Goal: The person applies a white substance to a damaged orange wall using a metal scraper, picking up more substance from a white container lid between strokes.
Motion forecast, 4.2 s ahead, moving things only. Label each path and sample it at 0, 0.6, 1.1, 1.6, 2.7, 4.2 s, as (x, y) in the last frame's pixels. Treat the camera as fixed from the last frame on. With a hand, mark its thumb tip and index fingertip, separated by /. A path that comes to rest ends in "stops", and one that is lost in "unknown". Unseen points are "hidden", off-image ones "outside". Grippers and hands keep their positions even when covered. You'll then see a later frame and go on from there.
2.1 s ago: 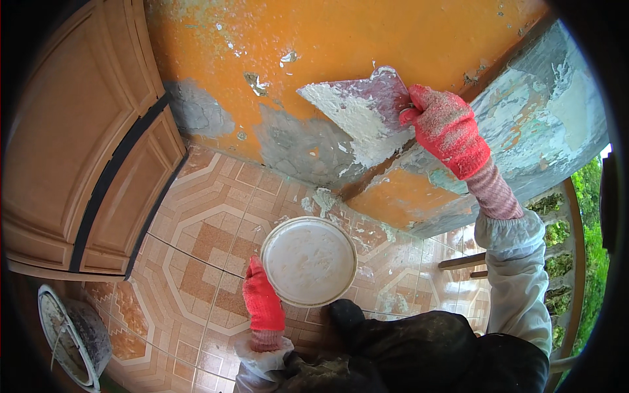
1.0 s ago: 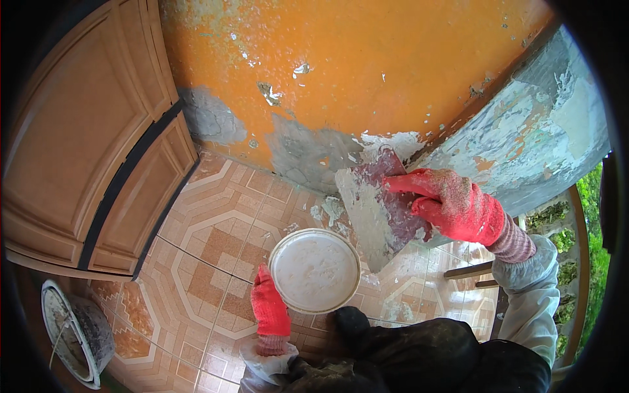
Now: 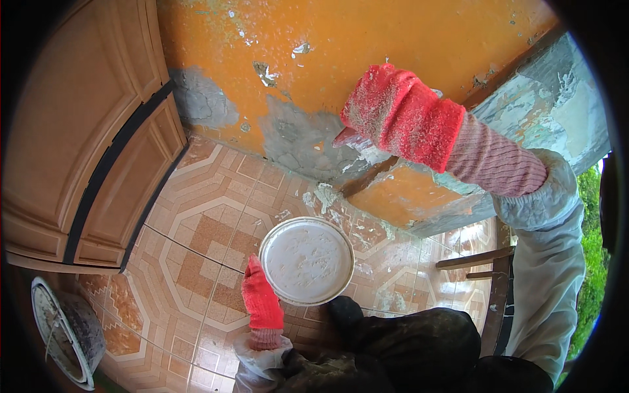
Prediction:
plaster-stained reddish scraper: (347, 137) (345, 130) (342, 120) (345, 112) (350, 220) (362, 144)
round white container lid: (307, 261) (310, 260) (311, 261) (309, 261) (234, 244) (204, 224)
left hand: (250, 259)/(269, 257) (251, 258)/(271, 256) (253, 257)/(272, 258) (253, 257)/(272, 256) (183, 240)/(200, 242) (161, 197)/(180, 208)
right hand: (363, 137)/(378, 122) (345, 132)/(366, 115) (348, 119)/(371, 111) (340, 113)/(366, 105) (379, 223)/(362, 213) (324, 142)/(363, 155)

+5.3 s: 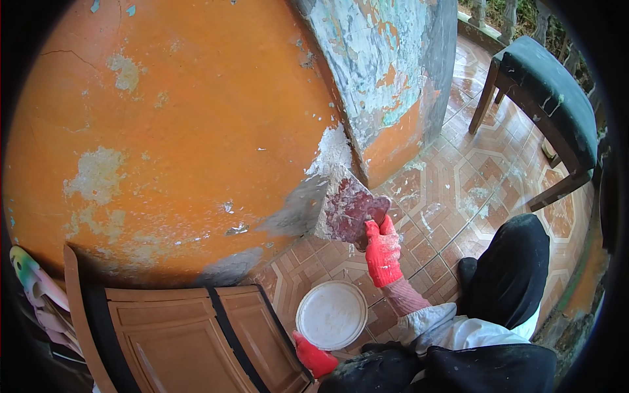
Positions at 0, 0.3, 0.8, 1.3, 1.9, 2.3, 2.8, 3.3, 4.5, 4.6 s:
plaster-stained reddish scraper: (347, 208) (330, 192) (324, 201) (336, 208) (331, 205) (332, 217) (326, 204) (322, 221) (313, 217) (320, 217)
round white container lid: (332, 315) (331, 319) (333, 320) (335, 315) (336, 308) (333, 308) (336, 304) stops
left hand: (292, 336)/(305, 323) (294, 340)/(305, 328) (295, 342)/(307, 330) (299, 337)/(308, 327) (301, 333)/(311, 318) (299, 334)/(308, 318) (303, 331)/(312, 316) stops
right hand: (367, 222)/(370, 211) (352, 196)/(349, 184) (345, 202)/(341, 194) (356, 206)/(351, 198) (352, 202)/(350, 193) (349, 212)/(346, 206) (348, 205)/(344, 197) (341, 215)/(339, 208) stops

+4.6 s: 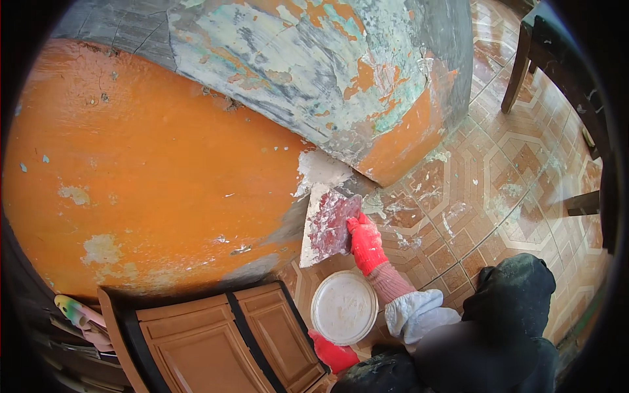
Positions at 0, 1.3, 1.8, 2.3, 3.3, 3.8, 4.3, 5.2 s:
plaster-stained reddish scraper: (328, 224) (332, 290) (336, 271) (350, 288) (368, 268) (366, 282) (377, 259) (364, 261)
round white container lid: (344, 309) (317, 296) (321, 290) (314, 284) (311, 283) (312, 277) (308, 280) (305, 277)
left hand: (310, 335)/(323, 319) (283, 323)/(286, 316) (283, 302)/(282, 297) (272, 289)/(274, 283) (273, 280)/(274, 273) (270, 276)/(270, 271) (265, 278)/(265, 273) (265, 290)/(264, 281)
right hand: (347, 220)/(346, 211) (342, 264)/(332, 243) (349, 252)/(336, 227) (372, 257)/(355, 237) (383, 248)/(375, 224) (384, 259)/(370, 238) (391, 243)/(380, 220) (383, 240)/(380, 215)

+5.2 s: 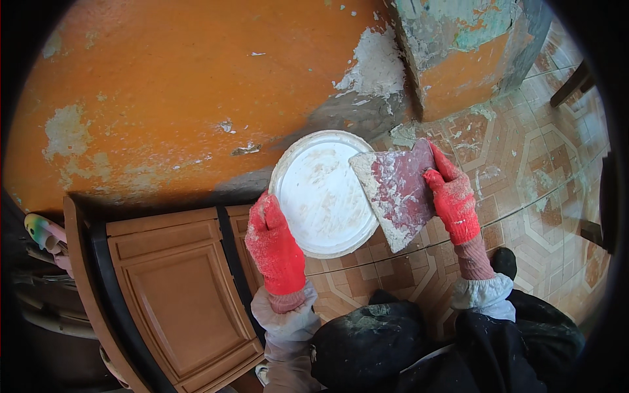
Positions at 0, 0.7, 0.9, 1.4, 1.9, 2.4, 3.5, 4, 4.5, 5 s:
plaster-stained reddish scraper: (396, 193) (382, 195) (382, 194) (369, 211) (377, 206) (381, 238) (366, 248) (361, 253) (358, 243) (380, 206)
round white container lid: (326, 194) (333, 196) (332, 196) (345, 211) (348, 223) (336, 211) (333, 218) (332, 223) (346, 213) (344, 208)
left hand: (272, 201)/(272, 191) (284, 206)/(282, 195) (281, 204)/(282, 194) (295, 187)/(302, 187) (315, 177)/(318, 186) (294, 173)/(303, 183) (308, 208)/(297, 186) (299, 211)/(295, 195) (289, 210)/(300, 205) (308, 225)/(301, 208)
right hand: (424, 174)/(426, 144) (413, 176)/(415, 147) (414, 176)/(415, 145) (399, 185)/(391, 151) (402, 187)/(388, 155) (399, 211)/(387, 183) (390, 218)/(379, 190) (380, 218)/(374, 198) (380, 212)/(377, 193) (408, 180)/(409, 159)

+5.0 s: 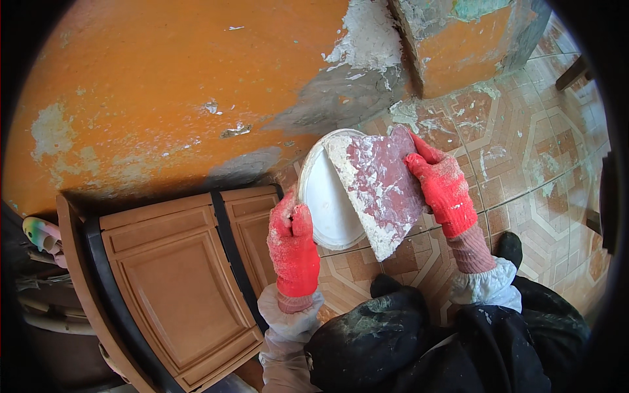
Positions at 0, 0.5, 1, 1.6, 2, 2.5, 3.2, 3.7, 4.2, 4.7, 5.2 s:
plaster-stained reddish scraper: (379, 188) (374, 193) (361, 208) (368, 217) (380, 160) (399, 113) (398, 111) (380, 103) (380, 74) (371, 73) (391, 97)
round white container lid: (340, 190) (334, 196) (340, 197) (336, 189) (330, 209) (340, 231) (338, 242) (334, 244) stops
left hand: (301, 209)/(294, 191) (306, 207)/(297, 187) (288, 185)/(294, 181) (290, 165)/(299, 170) (276, 204)/(286, 202) (287, 234)/(300, 225) (292, 249)/(299, 241) (284, 251)/(301, 244) stops
right hand: (409, 159)/(410, 137) (402, 161)/(403, 133) (388, 182)/(382, 143) (394, 188)/(387, 170) (410, 172)/(401, 154) (389, 151)/(409, 125) (379, 151)/(404, 117) (370, 143)/(391, 108) (365, 120)/(369, 84) (343, 102)/(348, 75) (372, 134)/(376, 109)

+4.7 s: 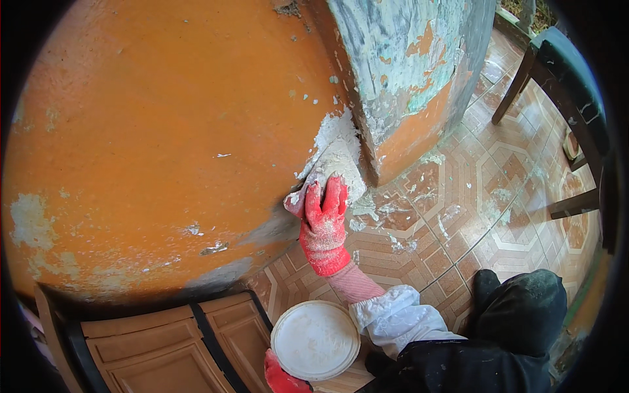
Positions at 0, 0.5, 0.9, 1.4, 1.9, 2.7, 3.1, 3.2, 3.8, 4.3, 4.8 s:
plaster-stained reddish scraper: (331, 177) (352, 197) (337, 176) (344, 184) (343, 208) (355, 197) (339, 192) (342, 195) (336, 211) (300, 223) (338, 178)
round white container lid: (316, 340) (318, 338) (318, 340) (319, 342) (317, 343) (317, 344) (319, 344) (320, 342) (303, 352) (302, 360) (304, 358)
left hand: (270, 355)/(286, 346) (270, 354)/(286, 344) (271, 357)/(284, 345) (283, 359)/(292, 350) (275, 362)/(288, 349) (270, 364)/(283, 349) (278, 367)/(289, 352) (280, 368)/(291, 355) (262, 371)/(273, 355) (261, 378)/(272, 362) (263, 378)/(275, 361)
right hand: (308, 207)/(312, 184) (339, 234)/(342, 213) (323, 215)/(315, 192) (331, 225)/(328, 206) (332, 241)/(331, 226) (349, 227)/(361, 204) (331, 229)/(331, 197) (331, 230)/(330, 200) (320, 246)/(340, 212) (280, 269)/(309, 230) (323, 224)/(328, 189)

